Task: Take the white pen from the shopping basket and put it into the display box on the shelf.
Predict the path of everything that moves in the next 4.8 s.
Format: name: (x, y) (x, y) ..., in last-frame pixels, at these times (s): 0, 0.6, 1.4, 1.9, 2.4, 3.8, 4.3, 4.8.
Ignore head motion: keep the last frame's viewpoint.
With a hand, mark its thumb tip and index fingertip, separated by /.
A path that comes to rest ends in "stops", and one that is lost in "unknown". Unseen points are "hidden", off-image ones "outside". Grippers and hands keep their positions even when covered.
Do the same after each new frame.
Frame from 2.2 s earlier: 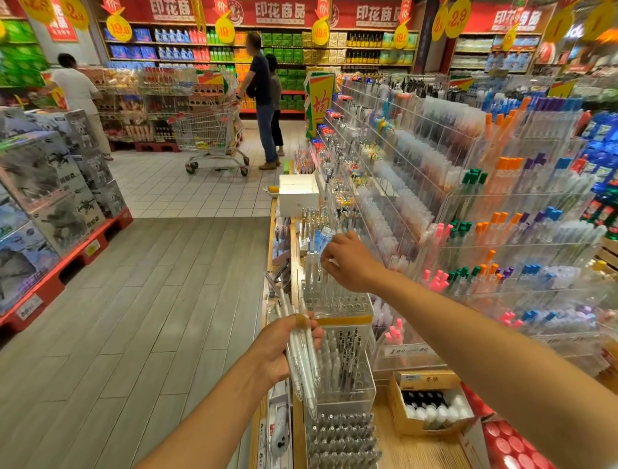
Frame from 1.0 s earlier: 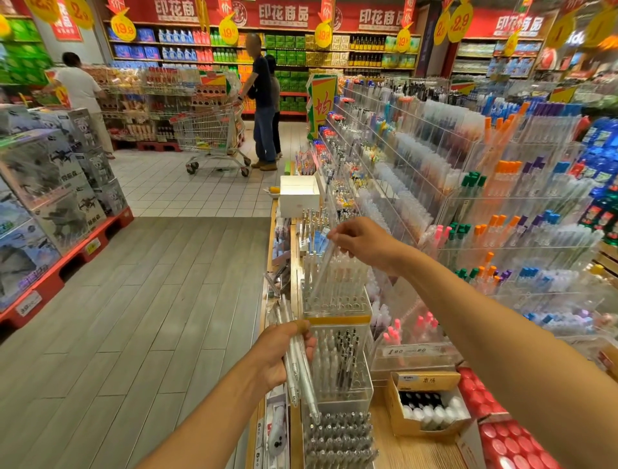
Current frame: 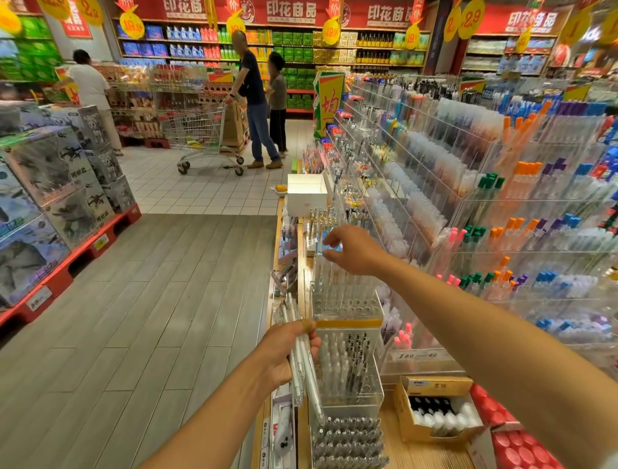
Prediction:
bunch of white pens: (303, 363) (305, 359) (314, 364) (311, 375) (304, 364) (305, 347) (302, 348) (313, 352)
white pen: hidden hidden (308, 325) (323, 262) (320, 264) hidden hidden hidden
white pen: hidden hidden hidden hidden hidden (317, 353) (334, 320) (386, 273)
left hand: (319, 327)/(318, 332) (319, 323)/(319, 328) (333, 327)/(333, 321) (335, 342)/(333, 329) (320, 322)/(316, 328) (305, 303)/(313, 308) (296, 307)/(299, 318) (316, 322)/(320, 323)
right hand: (323, 249)/(325, 244) (324, 248)/(324, 250) (296, 294)/(316, 304) (329, 237)/(326, 246) (322, 240)/(323, 238) (305, 326)/(315, 337) (321, 288)/(328, 304) (390, 254)/(396, 254)

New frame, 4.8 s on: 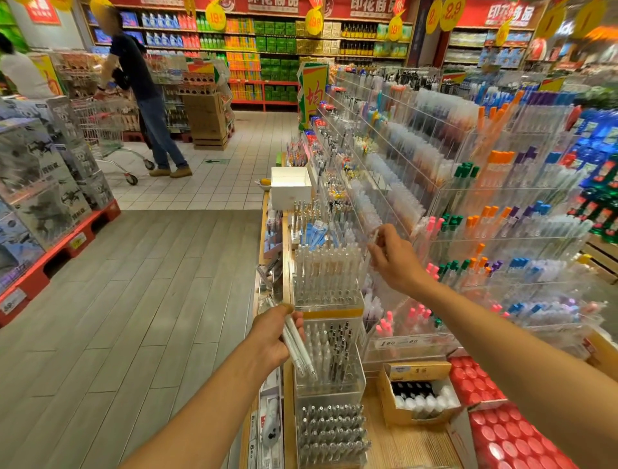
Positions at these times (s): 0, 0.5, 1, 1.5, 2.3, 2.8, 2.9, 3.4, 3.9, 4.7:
bunch of white pens: (295, 343) (298, 343) (304, 346) (311, 339) (307, 351) (309, 351) (309, 350) (308, 342) (312, 340) (305, 344)
white pen: (365, 263) (359, 266) (355, 275) hidden hidden hidden hidden hidden hidden hidden
white pen: hidden hidden hidden hidden hidden hidden hidden hidden (328, 326) (347, 263)
left hand: (297, 313)/(301, 314) (301, 313)/(309, 315) (309, 312)/(317, 316) (325, 302)/(333, 314) (316, 311)/(321, 322) (317, 317)/(325, 321) (319, 317)/(325, 320) (318, 313)/(331, 319) (329, 303)/(329, 307) (307, 313)/(322, 319)
right hand: (369, 244)/(375, 244) (360, 250)/(364, 241) (356, 268)/(358, 259) (355, 307)/(359, 309) (359, 234)/(361, 239) (358, 234)/(360, 237) (356, 235)/(358, 238) (347, 259)/(347, 251) (327, 287)/(328, 296) (348, 239)/(346, 237)

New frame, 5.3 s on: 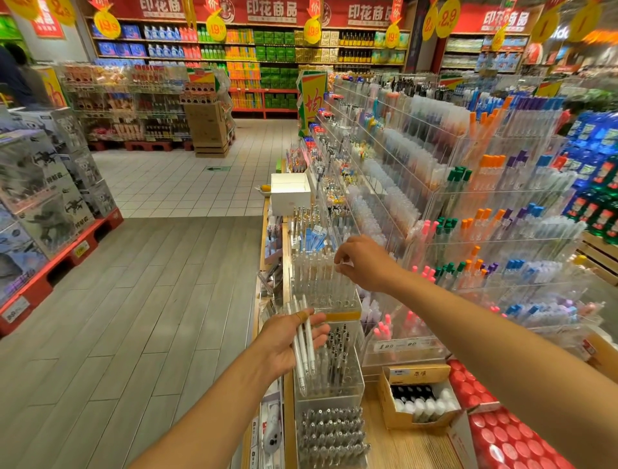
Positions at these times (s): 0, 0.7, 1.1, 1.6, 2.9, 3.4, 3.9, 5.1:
bunch of white pens: (302, 343) (305, 343) (302, 349) (298, 353) (302, 348) (290, 301) (289, 279) (314, 284)
white pen: hidden (324, 307) (342, 267) (335, 271) hidden hidden hidden hidden
white pen: hidden hidden hidden hidden (322, 265) (326, 271) (324, 278) hidden
left hand: (312, 313)/(318, 313) (317, 301)/(330, 307) (311, 314)/(320, 316) (306, 313)/(316, 316) (290, 301)/(300, 314) (277, 285)/(283, 291) (283, 265)/(285, 266) (315, 277)/(316, 276)
right hand: (335, 262)/(336, 258) (324, 269)/(325, 280) (343, 242)/(343, 243) (335, 243)/(335, 242) (328, 236)/(329, 237) (326, 250)/(327, 247) (320, 260)/(320, 255) (318, 268)/(318, 260)

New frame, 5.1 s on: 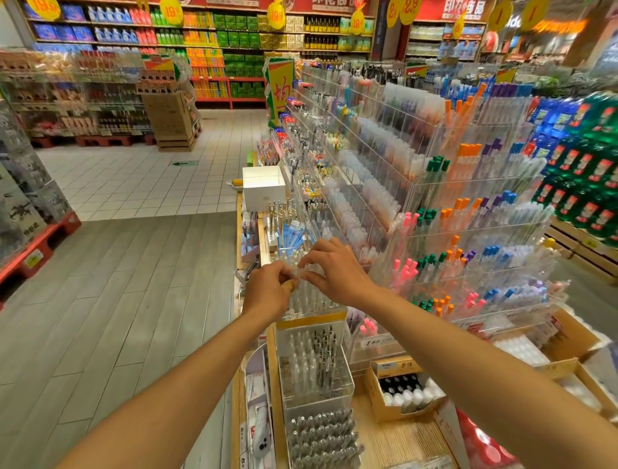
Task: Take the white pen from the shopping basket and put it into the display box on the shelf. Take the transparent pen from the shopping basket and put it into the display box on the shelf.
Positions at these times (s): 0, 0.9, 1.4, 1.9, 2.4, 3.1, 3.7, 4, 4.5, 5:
left hand: (297, 280)/(298, 278) (314, 286)/(322, 290) (425, 347)/(444, 364) outside outside outside outside outside outside outside
right hand: (300, 271)/(299, 261) (400, 270)/(382, 274) (558, 383)/(514, 383) outside outside outside outside outside outside outside

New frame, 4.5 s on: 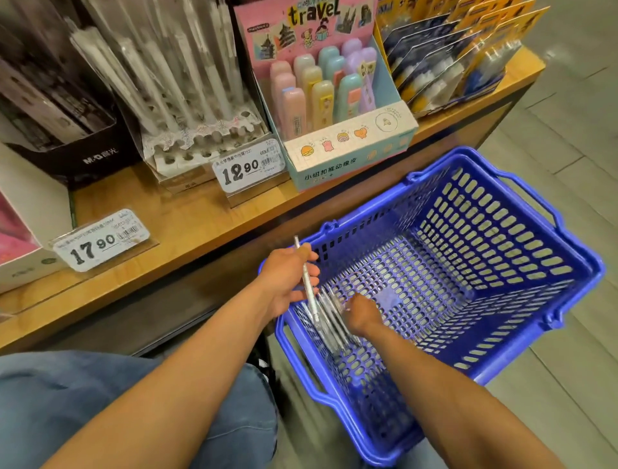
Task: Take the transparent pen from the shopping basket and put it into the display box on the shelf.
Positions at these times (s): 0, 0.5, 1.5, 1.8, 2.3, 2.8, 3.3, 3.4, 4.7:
handful of white pens: hidden hidden (303, 309) (303, 309) (304, 306) (306, 307) (305, 291) (305, 290) (297, 285)
white pen: hidden hidden hidden (345, 315) (348, 314) (317, 303) (318, 277) (318, 276) hidden
left hand: (308, 244)/(318, 259) (307, 245)/(318, 257) (311, 257)/(312, 258) (308, 255)/(311, 260) (305, 263)/(307, 262) (327, 248)/(320, 262) (318, 247)/(307, 250) (317, 246)/(307, 250) (307, 248)/(305, 257)
right hand: (349, 308)/(351, 308) (350, 317)/(352, 307) (333, 294)/(341, 298) (347, 311)/(352, 304) (345, 307)/(353, 318) (304, 290)/(312, 291) (311, 296)/(296, 303) (331, 281)/(303, 291) (348, 324)/(351, 321)

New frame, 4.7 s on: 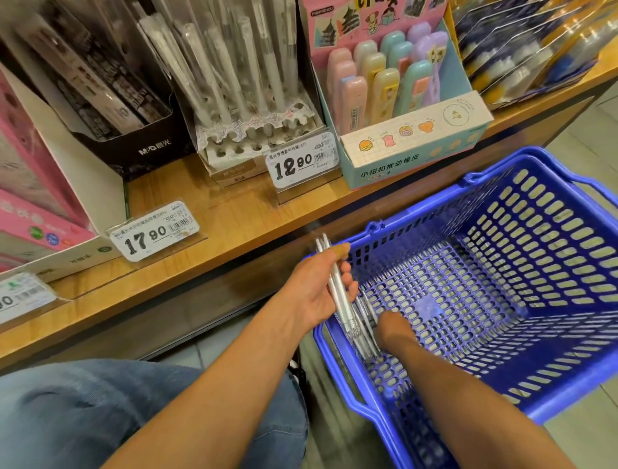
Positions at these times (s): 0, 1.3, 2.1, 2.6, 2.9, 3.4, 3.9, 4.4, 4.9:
handful of white pens: (339, 290) (355, 293) (339, 291) (349, 294) (334, 289) (335, 287) (344, 290) (342, 286) (338, 287)
white pen: hidden hidden (380, 311) (356, 280) hidden hidden hidden hidden hidden
white pen: hidden hidden hidden hidden hidden (366, 325) (386, 285) (351, 301) hidden
left hand: (351, 251)/(349, 260) (379, 261)/(371, 271) (355, 260)/(354, 266) (384, 252)/(381, 264) (352, 260)/(349, 268) (355, 260)/(352, 266) (371, 260)/(364, 268) (359, 262)/(356, 272) (355, 261)/(353, 265)
right hand: (384, 333)/(386, 330) (358, 295)/(374, 303) (377, 309)/(388, 314) (351, 285)/(359, 284) (360, 269)/(364, 275) (362, 321)/(370, 318) (382, 279)/(386, 274) (358, 275)/(357, 279) (364, 332)/(367, 327)

